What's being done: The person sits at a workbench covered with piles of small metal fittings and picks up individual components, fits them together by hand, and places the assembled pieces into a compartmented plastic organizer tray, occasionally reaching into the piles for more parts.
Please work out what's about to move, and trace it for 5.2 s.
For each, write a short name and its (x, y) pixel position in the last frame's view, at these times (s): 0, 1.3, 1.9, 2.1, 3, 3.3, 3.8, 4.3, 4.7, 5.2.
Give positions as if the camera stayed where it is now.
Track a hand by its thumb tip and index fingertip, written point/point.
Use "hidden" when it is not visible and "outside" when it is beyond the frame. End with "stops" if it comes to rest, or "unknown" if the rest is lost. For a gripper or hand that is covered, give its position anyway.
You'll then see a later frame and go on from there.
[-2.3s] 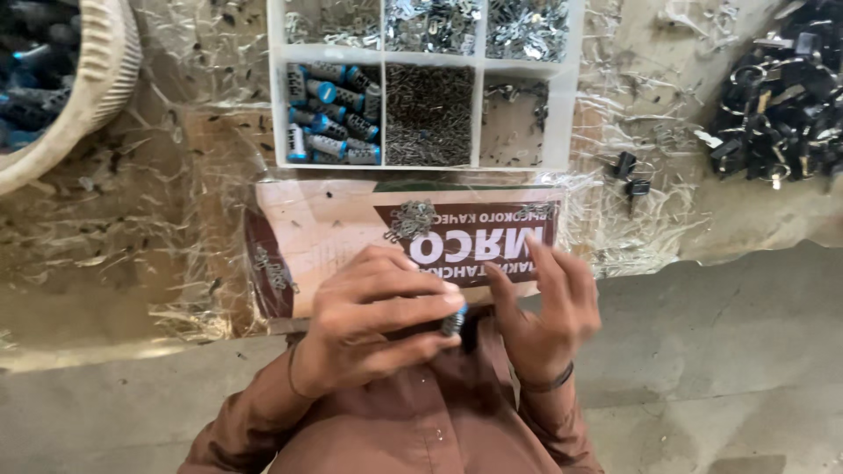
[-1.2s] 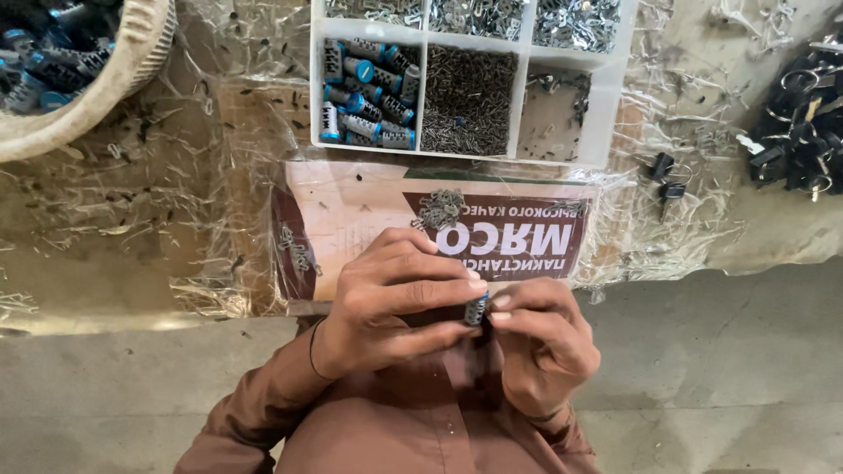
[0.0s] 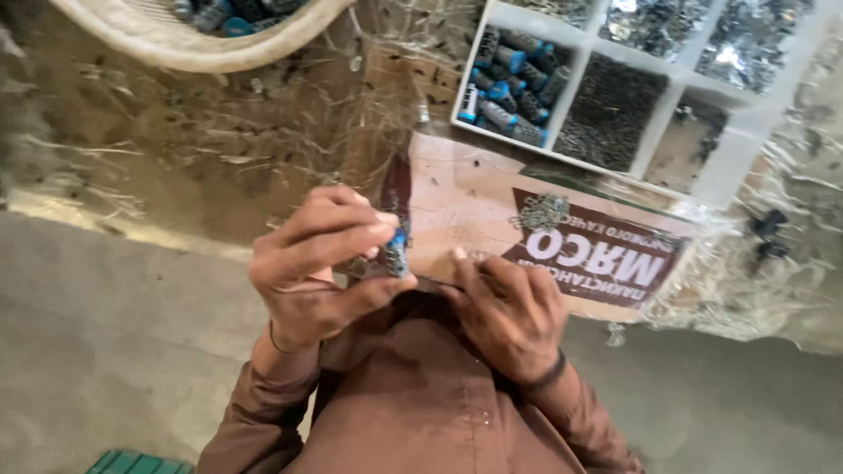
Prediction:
grey lock cylinder with blue cap: (396, 254) (564, 331) (566, 324) (579, 331) (582, 330) (583, 329) (585, 309) (580, 267) (617, 275) (615, 277)
pair of black-headed keys: (771, 237) (771, 237) (771, 237) (771, 237) (771, 237) (771, 237) (771, 237) (711, 264) (662, 286) (648, 286)
left hand: (409, 284)/(381, 231) (546, 344)/(572, 310) (554, 338)/(575, 296) (565, 346)/(590, 304) (567, 348)/(586, 302) (569, 346)/(589, 307) (556, 316)/(587, 303) (573, 282)/(591, 258) (602, 284)/(619, 270) (600, 279)/(621, 258)
right hand: (461, 288)/(465, 261) (551, 350)/(572, 331) (552, 327)/(643, 268) (574, 339)/(593, 335) (596, 349)/(611, 344) (568, 348)/(583, 332) (667, 285)/(689, 274) (746, 279)/(757, 263) (657, 295)/(682, 268) (643, 292)/(669, 268)

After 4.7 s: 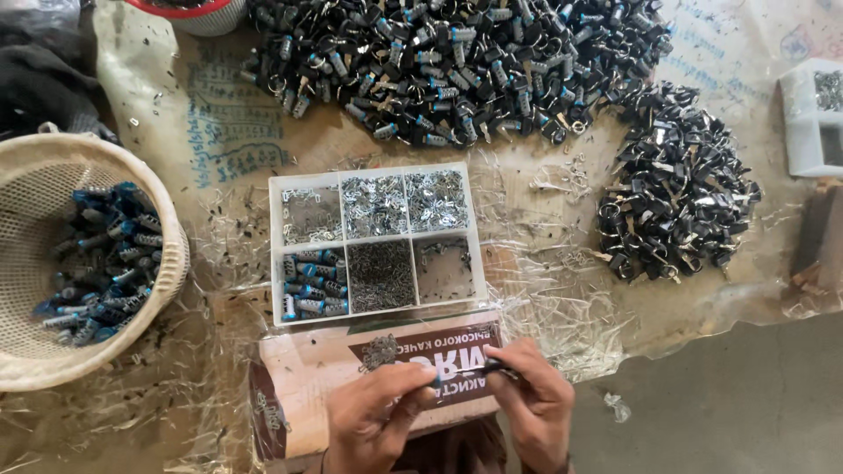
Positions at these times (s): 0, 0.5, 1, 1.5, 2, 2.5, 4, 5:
grey lock cylinder with blue cap: (432, 378) (420, 382) (407, 370) hidden hidden hidden hidden hidden
pair of black-headed keys: (493, 366) (477, 372) (431, 368) hidden hidden hidden hidden hidden
grey lock cylinder with blue cap: hidden hidden hidden hidden hidden (389, 329) (361, 271) (348, 275)
left hand: (429, 390)/(427, 374) (417, 387)/(413, 367) (400, 386)/(396, 367) (346, 360)/(340, 350) (331, 279)/(317, 259) (390, 356)/(395, 325) (364, 288)/(351, 252) (354, 290)/(341, 254)
right hand: (487, 376)/(485, 349) (472, 379)/(470, 354) (426, 376)/(422, 347) (477, 231)/(474, 213) (411, 317)/(428, 285) (396, 345)/(397, 312) (386, 263)/(380, 244) (379, 273)/(377, 266)

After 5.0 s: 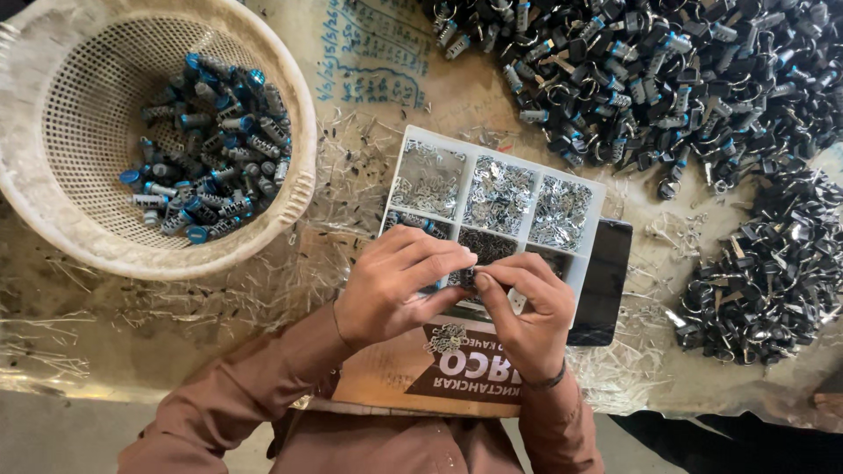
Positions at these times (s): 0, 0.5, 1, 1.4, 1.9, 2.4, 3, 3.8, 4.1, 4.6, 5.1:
right hand: (482, 278)/(484, 270) (481, 254)/(483, 247) (486, 271)/(485, 274) (483, 268)/(488, 266) (489, 275)/(486, 278) (484, 280)/(484, 282) (481, 286)/(483, 285) (492, 288)/(502, 275) (495, 278)/(516, 260) (498, 270)/(500, 270) (477, 277)/(483, 272)

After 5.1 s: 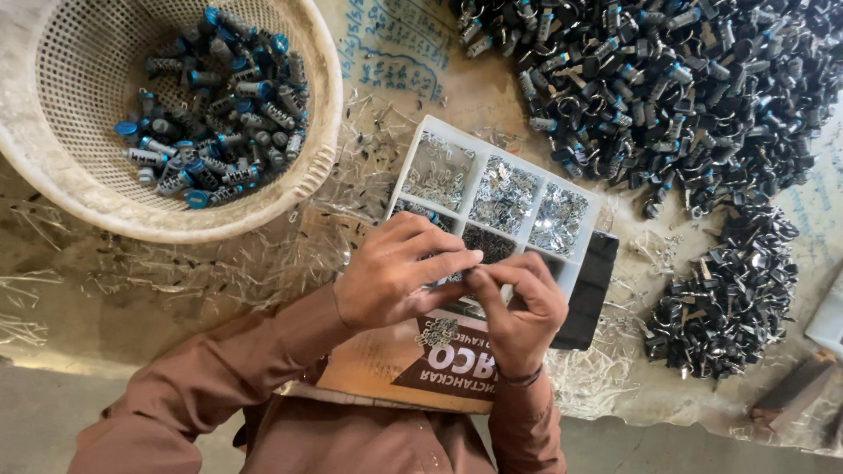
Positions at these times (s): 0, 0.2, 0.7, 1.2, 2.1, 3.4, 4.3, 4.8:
grey lock cylinder with blue cap: (470, 274) (473, 274) (471, 276) (462, 272) (467, 280) (448, 269) (448, 264) (440, 263)
pair of black-headed keys: hidden hidden hidden hidden hidden hidden (638, 309) (663, 321)
left hand: (462, 290)/(476, 256) (465, 290)/(480, 255) (468, 287)/(475, 256) (459, 286)/(473, 254) (465, 295)/(473, 262) (447, 286)/(450, 248) (449, 281)/(453, 245) (441, 274)/(446, 240)
right hand: (475, 274)/(482, 269) (487, 273)/(491, 270) (490, 265)/(485, 269) (472, 266)/(478, 263) (532, 287)/(516, 265) (713, 338)/(701, 339) (638, 315)/(641, 300) (660, 304)/(665, 305)

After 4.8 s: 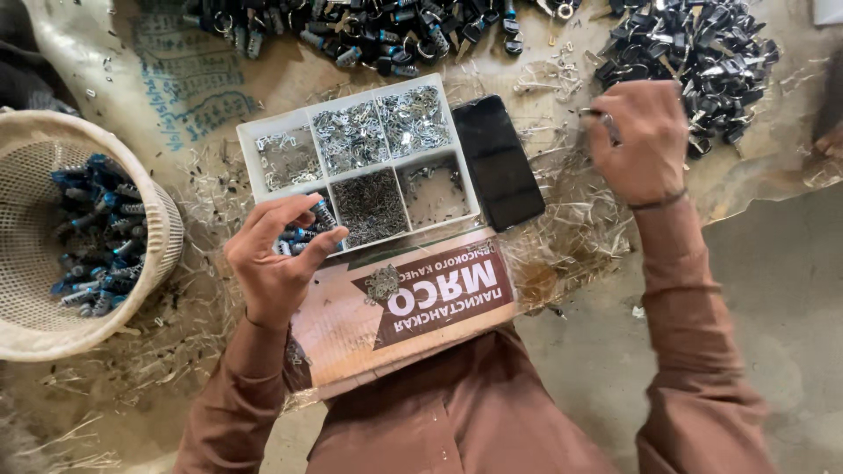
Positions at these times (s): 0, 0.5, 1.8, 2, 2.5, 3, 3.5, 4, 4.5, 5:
grey lock cylinder with blue cap: (327, 220) (310, 226) (362, 353) (373, 346) (393, 348) (394, 347) (396, 350) (417, 347) stops
pair of black-headed keys: (605, 124) (621, 213) (579, 215) stops
left hand: (338, 228)/(313, 198) (326, 241)/(299, 208) (380, 363)/(344, 339) (391, 357)/(358, 328) (408, 362)/(381, 331) (410, 363)/(384, 331) (409, 362)/(386, 331) (420, 364)/(406, 329) stops
right hand: (597, 111)/(600, 108) (594, 204)/(600, 190) (431, 358)/(429, 312) (422, 354)/(425, 290) (451, 343)/(446, 325) (449, 303)/(454, 289) (464, 371)/(456, 358) (443, 340)/(447, 333) (446, 334)/(443, 331) (448, 344)/(447, 321)

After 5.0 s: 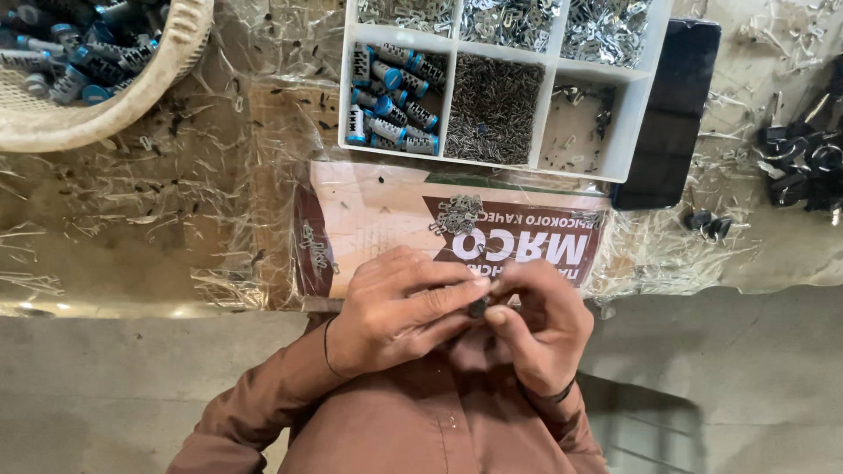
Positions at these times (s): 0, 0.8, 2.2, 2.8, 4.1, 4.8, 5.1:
grey lock cylinder with blue cap: (477, 305) (466, 314) (436, 293) (476, 319) (477, 340) (286, 294) (354, 302)
left hand: (466, 321)/(481, 285) (469, 333)/(466, 291) (443, 313)/(431, 269) (465, 336)/(476, 297) (468, 354)/(478, 319) (310, 317)/(263, 271) (369, 325)/(340, 279)
right hand: (489, 302)/(503, 281) (483, 331)/(491, 321) (463, 329)/(466, 309) (504, 324)/(512, 319) (492, 330)/(496, 305) (412, 302)/(410, 271) (426, 293)/(440, 265)

